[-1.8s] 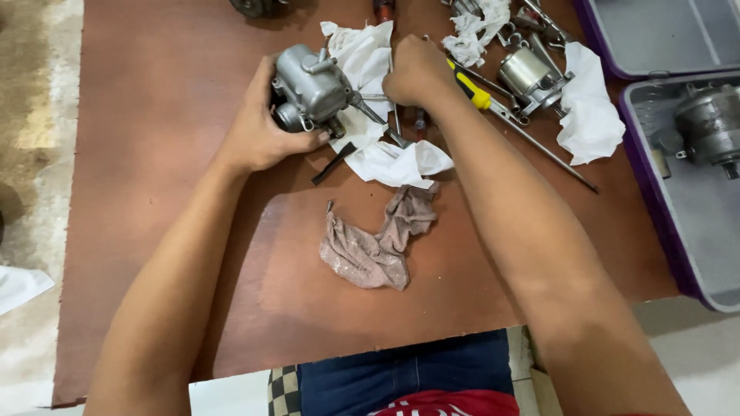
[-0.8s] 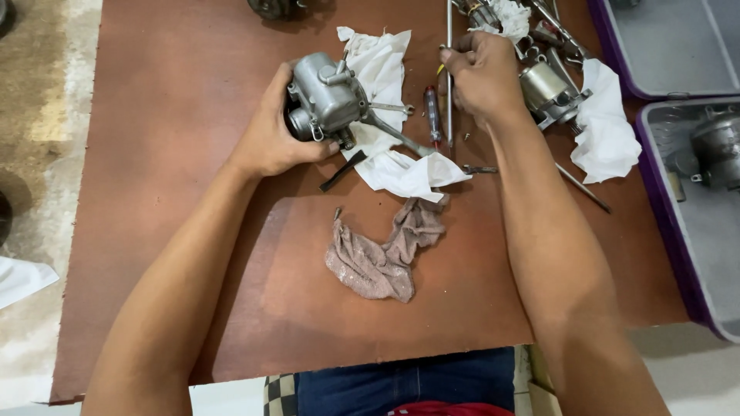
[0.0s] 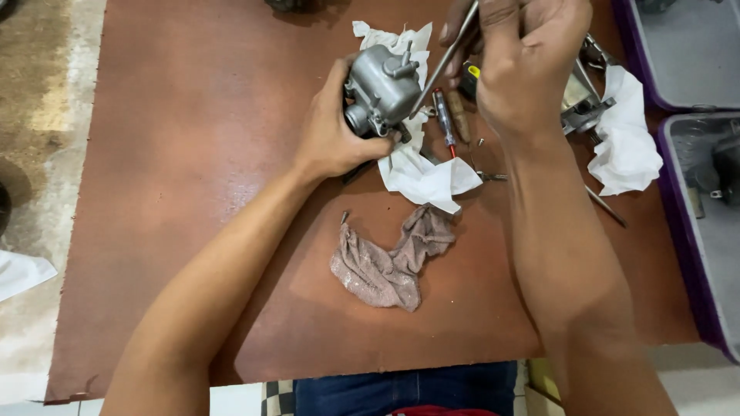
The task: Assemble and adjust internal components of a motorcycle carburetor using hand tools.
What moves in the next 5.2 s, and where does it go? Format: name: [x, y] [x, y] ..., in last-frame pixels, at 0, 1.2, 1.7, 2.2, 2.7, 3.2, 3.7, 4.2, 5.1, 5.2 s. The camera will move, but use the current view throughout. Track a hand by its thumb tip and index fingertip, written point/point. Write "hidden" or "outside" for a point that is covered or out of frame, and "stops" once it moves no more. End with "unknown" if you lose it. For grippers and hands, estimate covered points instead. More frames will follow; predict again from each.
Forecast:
screwdriver with red and black handle: [460, 37] [415, 24] [434, 24] [429, 24] [438, 27] [437, 23] [440, 23] [419, 15] [446, 25] [452, 25]
right hand: outside [399, 37]/[399, 16] [392, 50]/[408, 43] [390, 56]/[403, 2] [397, 51]/[405, 29] [394, 52]/[411, 26] [401, 49]/[413, 35] [387, 54]/[413, 34] [412, 59]/[421, 45] [411, 63]/[423, 60]

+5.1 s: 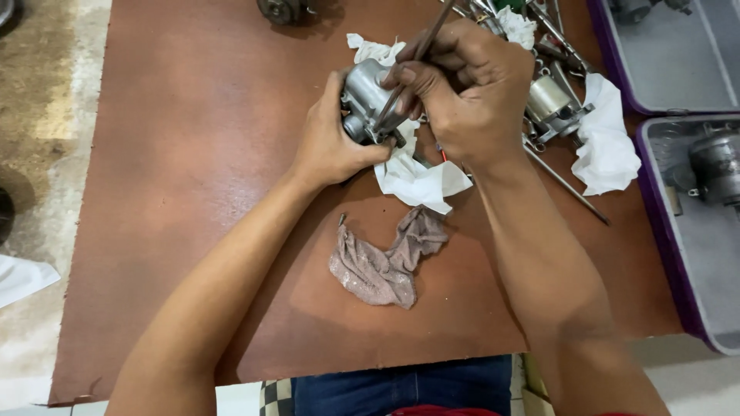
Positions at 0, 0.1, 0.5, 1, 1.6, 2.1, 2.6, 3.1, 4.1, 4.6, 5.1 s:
silver carburetor: [370, 103] [370, 101] [372, 101] [373, 110] [366, 104] [361, 99] [360, 98] [347, 91] [332, 81] [343, 90] [369, 112]
screwdriver with red and black handle: [430, 35] [435, 34] [454, 27] [447, 64] [443, 87] stops
crumpled white tissue: [423, 184] [423, 184] [423, 184] [423, 184] [423, 184] [423, 184] [378, 195] [410, 182] [408, 187] stops
small metal screw: [342, 218] [342, 218] [342, 218] [342, 218] [342, 218] [342, 218] [342, 218] [342, 218] [414, 162] [418, 168] [441, 145]
left hand: [387, 151]/[361, 76] [386, 150]/[361, 80] [385, 151]/[360, 77] [369, 159]/[365, 78] [360, 154]/[360, 76] [355, 148]/[355, 71] [354, 146]/[356, 68] [338, 124]/[344, 68] [315, 97]/[325, 68] [333, 120]/[343, 61] [363, 163]/[367, 90]
right hand: [400, 67]/[407, 53] [399, 70]/[409, 67] [442, 25]/[449, 10] [504, 70]/[498, 66] [467, 126]/[468, 124] [436, 173]/[461, 158] [369, 273]/[349, 251] [391, 223]/[397, 221] [419, 172]/[415, 161] [436, 184]/[416, 167] [445, 152]/[438, 136]

